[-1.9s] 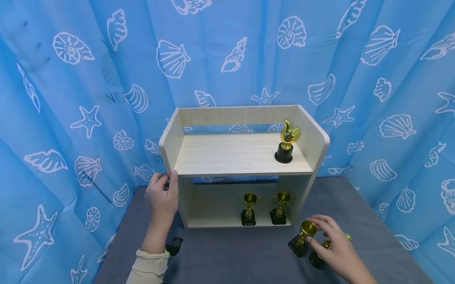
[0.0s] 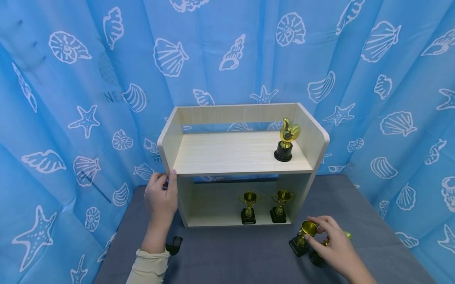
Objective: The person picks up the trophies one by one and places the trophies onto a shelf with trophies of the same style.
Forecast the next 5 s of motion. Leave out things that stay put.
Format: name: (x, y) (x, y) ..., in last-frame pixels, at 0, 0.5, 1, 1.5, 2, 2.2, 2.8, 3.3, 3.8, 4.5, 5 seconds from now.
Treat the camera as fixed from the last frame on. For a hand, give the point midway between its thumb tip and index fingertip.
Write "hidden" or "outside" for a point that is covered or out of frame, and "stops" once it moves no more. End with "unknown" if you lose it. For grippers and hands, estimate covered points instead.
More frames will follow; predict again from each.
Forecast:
gold cup trophy with square black base: (304, 237) (303, 238) (299, 239) (289, 239) (285, 240) (282, 239) (277, 240) (274, 241) (270, 239) (249, 234) (241, 229)
right hand: (309, 228) (308, 229) (303, 229) (292, 229) (288, 229) (286, 230) (281, 231) (278, 231) (274, 230) (252, 228) (244, 223)

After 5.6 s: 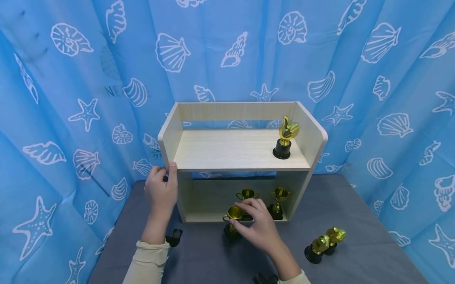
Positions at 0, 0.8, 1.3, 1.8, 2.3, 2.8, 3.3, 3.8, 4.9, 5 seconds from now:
gold cup trophy with square black base: (233, 221) (230, 216) (228, 214) (226, 212) (225, 211) (224, 210) (223, 208) (223, 207) stops
right hand: (236, 214) (232, 208) (232, 205) (229, 203) (227, 201) (226, 200) (226, 199) (226, 198) stops

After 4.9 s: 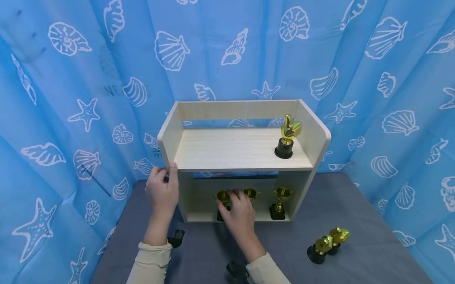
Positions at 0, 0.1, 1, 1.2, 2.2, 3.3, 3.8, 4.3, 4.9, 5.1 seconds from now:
right hand: (225, 197) (225, 196) (223, 195) (223, 195) (223, 195) (234, 195) (240, 200) (250, 204) (264, 211) (266, 213)

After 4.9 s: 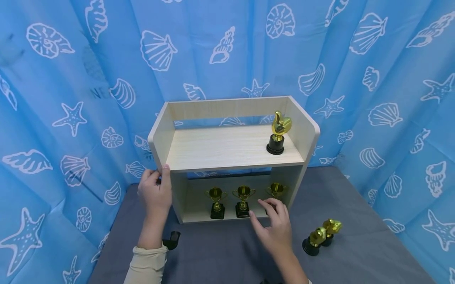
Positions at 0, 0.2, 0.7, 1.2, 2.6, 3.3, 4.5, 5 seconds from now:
right hand: (258, 207) (260, 209) (267, 215) (282, 222) (320, 227) (335, 224) (340, 225) (339, 226)

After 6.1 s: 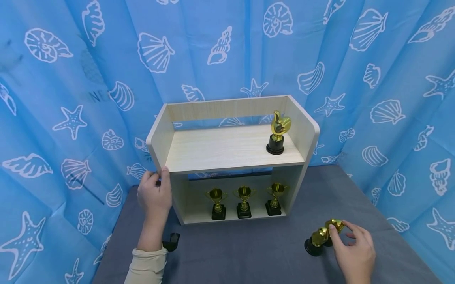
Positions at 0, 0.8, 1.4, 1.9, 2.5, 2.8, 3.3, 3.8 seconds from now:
right hand: (344, 224) (344, 222) (344, 222) (347, 223) (346, 223) (344, 223) (348, 222) (353, 218)

